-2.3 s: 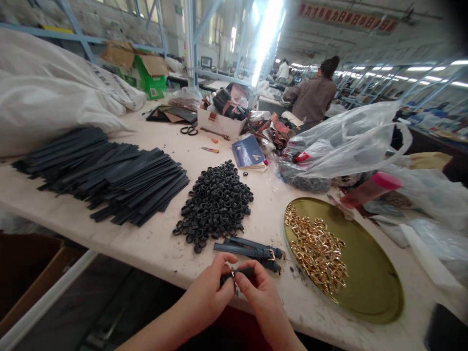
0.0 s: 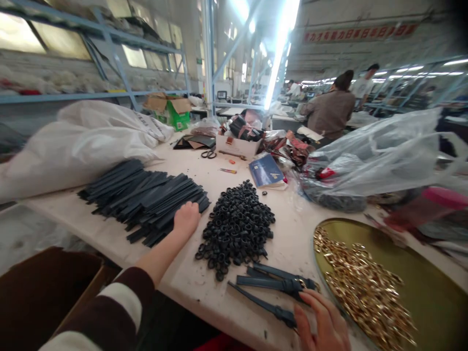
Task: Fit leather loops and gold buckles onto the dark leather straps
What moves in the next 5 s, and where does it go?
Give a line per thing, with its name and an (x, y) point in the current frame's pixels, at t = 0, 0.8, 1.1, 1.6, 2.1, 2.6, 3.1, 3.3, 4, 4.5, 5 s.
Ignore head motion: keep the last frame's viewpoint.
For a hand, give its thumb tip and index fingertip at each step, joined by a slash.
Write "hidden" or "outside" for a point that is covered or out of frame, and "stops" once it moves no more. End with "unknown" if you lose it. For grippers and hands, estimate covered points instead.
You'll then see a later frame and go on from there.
dark leather strap: hidden (237, 262) (250, 268) (267, 303) (269, 334) (275, 298) (271, 285) (274, 290) (263, 313) (261, 335) (269, 317)
small dark leather loop: hidden (272, 217) (284, 237) (287, 291) (287, 321) hidden hidden hidden hidden hidden hidden
gold buckle: hidden hidden hidden hidden hidden hidden (333, 250) (315, 264) (285, 310) (271, 324) (269, 318)
left hand: (201, 214)/(198, 213) (244, 261)/(243, 265) (255, 269)/(255, 276) (270, 313)/(270, 334) (270, 343)/outside (277, 306)/(278, 303) (270, 290)/(268, 304) (280, 294)/(281, 304) (269, 325)/(276, 332) (275, 346)/(274, 346) (274, 322)/(270, 337)
right hand: (297, 310)/(301, 296) (273, 219)/(271, 218) (281, 239)/(283, 238) (290, 297)/(292, 308) (293, 323)/(290, 315) (282, 303)/(282, 284) (336, 257)/(337, 260) (315, 268)/(318, 273) (287, 318)/(282, 307) (275, 334)/(272, 316) (283, 317)/(277, 319)

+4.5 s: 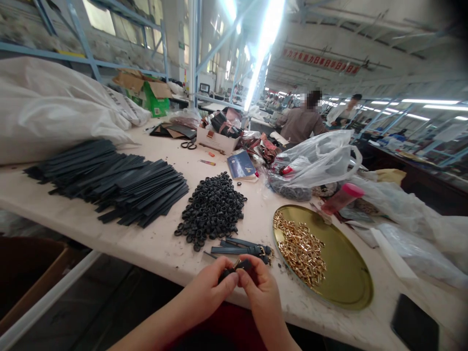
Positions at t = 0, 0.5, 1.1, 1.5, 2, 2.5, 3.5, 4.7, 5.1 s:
dark leather strap: (230, 272) (236, 263) (239, 259) (239, 257) (242, 265) (241, 276) (225, 243) (231, 268) (231, 264)
gold buckle: (237, 265) (236, 264) (236, 258) (235, 257) (234, 266) (231, 276) hidden hidden hidden
small dark leather loop: hidden hidden hidden hidden hidden hidden (242, 213) (239, 263) (237, 262)
left hand: (239, 274)/(238, 277) (239, 265)/(236, 277) (239, 262)/(238, 269) (238, 261)/(236, 273) (240, 269)/(235, 279) (235, 279)/(232, 291) (228, 242)/(229, 248) (229, 270)/(227, 282) (233, 265)/(236, 280)
right hand: (239, 269)/(239, 262) (245, 261)/(242, 265) (248, 248)/(245, 257) (239, 257)/(241, 262) (242, 265)/(244, 266) (238, 282)/(241, 280) (243, 214)/(240, 212) (239, 261)/(229, 259) (237, 262)/(227, 259)

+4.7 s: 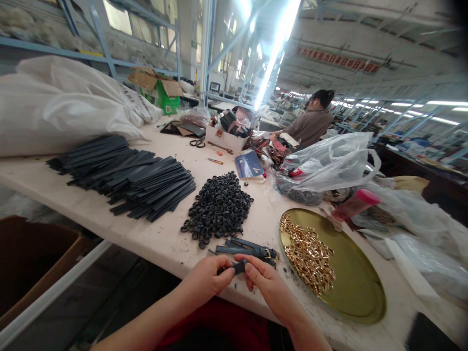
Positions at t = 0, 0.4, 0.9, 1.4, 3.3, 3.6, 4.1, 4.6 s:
gold buckle: hidden hidden (237, 265) (251, 270) hidden hidden hidden hidden
small dark leather loop: (245, 263) (243, 262) (242, 263) (244, 274) hidden hidden hidden hidden
dark leather strap: hidden hidden hidden hidden (183, 189) (194, 193) (219, 257) (233, 237)
small dark leather loop: hidden hidden hidden hidden hidden hidden (247, 216) (247, 230)
left hand: (234, 270)/(231, 282) (238, 265)/(241, 280) (235, 263)/(236, 255) (242, 273)/(240, 275) (182, 197)/(181, 198) (191, 198)/(194, 195) (225, 252)/(231, 244) (233, 238)/(232, 244)
right hand: (244, 262)/(234, 259) (242, 262)/(232, 259) (259, 256)/(241, 258) (248, 271)/(248, 279) unknown

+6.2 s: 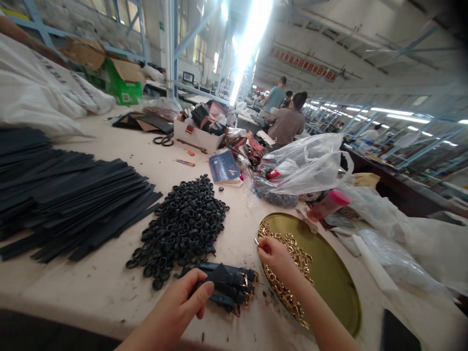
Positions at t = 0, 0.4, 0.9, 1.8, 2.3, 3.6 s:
dark leather strap: (213, 278) (202, 295) (186, 333) (197, 329) (205, 323) outside
gold buckle: (257, 242) (215, 311) outside outside (218, 314) outside
left hand: (214, 281)/(210, 296) (208, 307)/(205, 320) (190, 347)/outside (198, 339)/outside (202, 330)/outside outside
right hand: (258, 248)/(257, 252) (207, 330)/(212, 310) outside/(204, 324) (206, 338)/(204, 320) (219, 312)/(217, 302) (219, 332)/(208, 350)

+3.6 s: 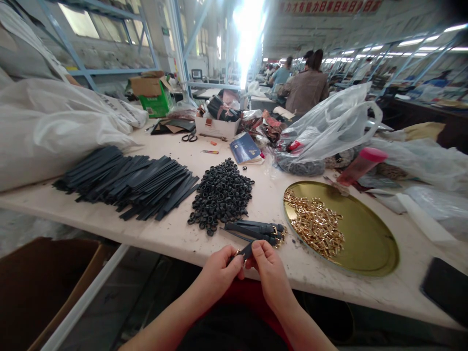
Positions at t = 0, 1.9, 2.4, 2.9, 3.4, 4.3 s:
dark leather strap: (244, 254) (237, 264) (236, 254) (246, 240) (246, 237) (233, 222)
gold buckle: (241, 256) (229, 263) (228, 255) (238, 240) (241, 238) hidden
left hand: (243, 256)/(244, 268) (240, 266)/(239, 268) (237, 255)/(235, 257) (245, 238)/(246, 243) (243, 240)/(250, 238) (233, 222)/(233, 227)

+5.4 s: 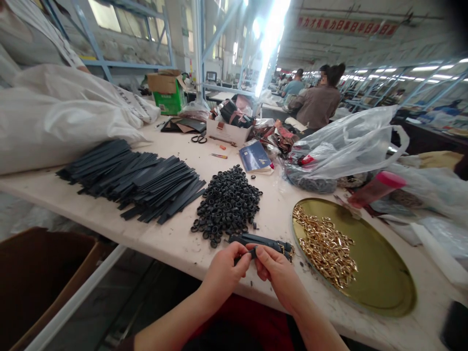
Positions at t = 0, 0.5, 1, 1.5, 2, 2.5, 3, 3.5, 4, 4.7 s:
dark leather strap: (247, 254) (247, 243) (247, 256) (253, 267) (254, 270) (248, 260) (249, 258) (248, 257) (245, 271) (250, 272)
gold buckle: hidden (246, 246) (249, 258) (250, 268) (250, 271) (249, 266) (247, 262) (246, 258) (255, 263) (268, 270)
small dark leather loop: (254, 253) (253, 240) hidden hidden hidden (257, 258) (256, 256) (252, 256) (252, 275) (251, 273)
left hand: (250, 253)/(249, 262) (245, 246)/(250, 244) (248, 258)/(252, 252) (250, 270)/(256, 262) (248, 274)/(255, 266) (250, 262)/(251, 268) (249, 259)/(250, 266) (246, 261)/(250, 253) (247, 273)/(244, 266) (251, 280)/(252, 277)
right hand: (258, 245)/(246, 248) (253, 236)/(251, 240) (255, 246)/(256, 256) (263, 256)/(254, 259) (265, 262)/(254, 263) (255, 261)/(251, 258) (253, 260)/(245, 254) (259, 255)/(253, 261) (256, 275)/(245, 274) (255, 270)/(258, 264)

